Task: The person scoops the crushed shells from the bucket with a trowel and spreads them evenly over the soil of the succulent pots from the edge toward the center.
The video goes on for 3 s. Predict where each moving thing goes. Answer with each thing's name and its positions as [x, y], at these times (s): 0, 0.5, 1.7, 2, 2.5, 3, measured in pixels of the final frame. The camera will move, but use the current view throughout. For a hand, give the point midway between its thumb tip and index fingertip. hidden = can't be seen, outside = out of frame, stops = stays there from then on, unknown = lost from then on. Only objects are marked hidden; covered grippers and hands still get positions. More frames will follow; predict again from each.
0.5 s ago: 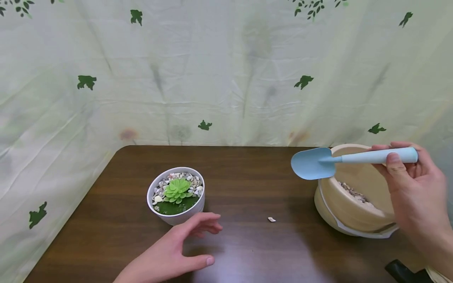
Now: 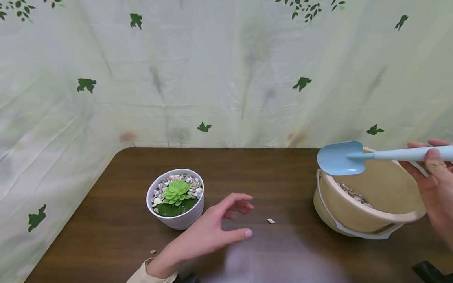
light blue trowel: [372, 156] hidden [368, 173] [367, 174] [370, 188] [360, 182]
left hand: [246, 216] [272, 202] [328, 171] stops

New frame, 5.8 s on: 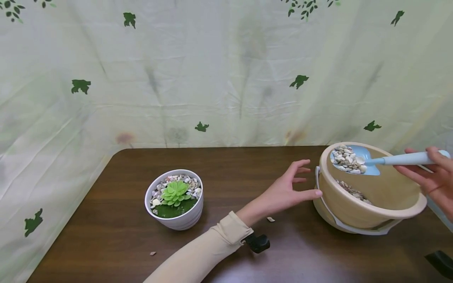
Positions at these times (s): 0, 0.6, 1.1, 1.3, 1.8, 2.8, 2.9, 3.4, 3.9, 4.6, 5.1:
light blue trowel: hidden [362, 155] [340, 155] [333, 155] [311, 157] [266, 174] [262, 175] [243, 180] [234, 180] [232, 175] [233, 172]
left hand: [309, 176] [288, 197] [273, 213] [265, 218] [234, 228] [150, 238] [143, 231] [145, 198] [159, 192] stops

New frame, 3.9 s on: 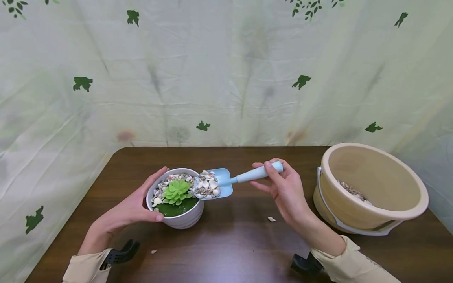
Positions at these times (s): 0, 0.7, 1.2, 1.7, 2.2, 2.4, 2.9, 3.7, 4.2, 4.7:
light blue trowel: [236, 179] [234, 175] [235, 172] stops
right hand: [259, 165] [254, 160] [254, 158] [252, 155] stops

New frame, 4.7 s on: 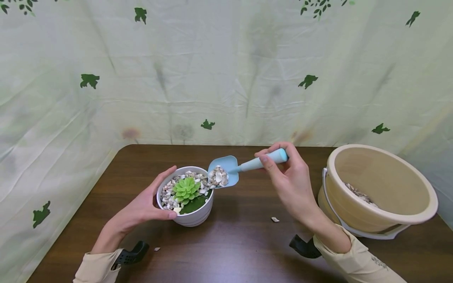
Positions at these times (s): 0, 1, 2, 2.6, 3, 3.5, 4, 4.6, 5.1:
light blue trowel: [242, 167] [243, 167] [244, 171] [242, 172] [241, 172] [241, 171] [239, 172] [239, 170] [257, 165]
right hand: [257, 155] [258, 157] [257, 162] [255, 165] [252, 167] [253, 168] [251, 173] [254, 174] [283, 158]

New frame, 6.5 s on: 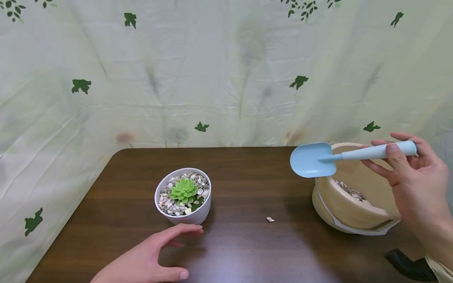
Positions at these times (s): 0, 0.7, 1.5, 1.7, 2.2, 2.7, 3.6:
light blue trowel: [342, 156] [383, 150] [371, 171] [367, 172] [361, 168] [357, 169] [356, 177]
left hand: [188, 248] [254, 220] [300, 191] [309, 179] [327, 172] stops
right hand: [382, 141] [431, 136] [388, 143] [373, 148] [366, 152] [367, 151] [368, 156]

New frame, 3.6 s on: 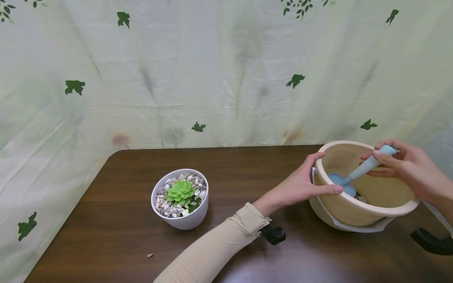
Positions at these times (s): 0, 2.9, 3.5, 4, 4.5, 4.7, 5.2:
light blue trowel: [354, 175] hidden [318, 154] [302, 157] [281, 164] [271, 167] [252, 175]
left hand: [324, 169] [296, 184] [267, 204] [237, 225] [189, 244] [168, 243] [144, 209]

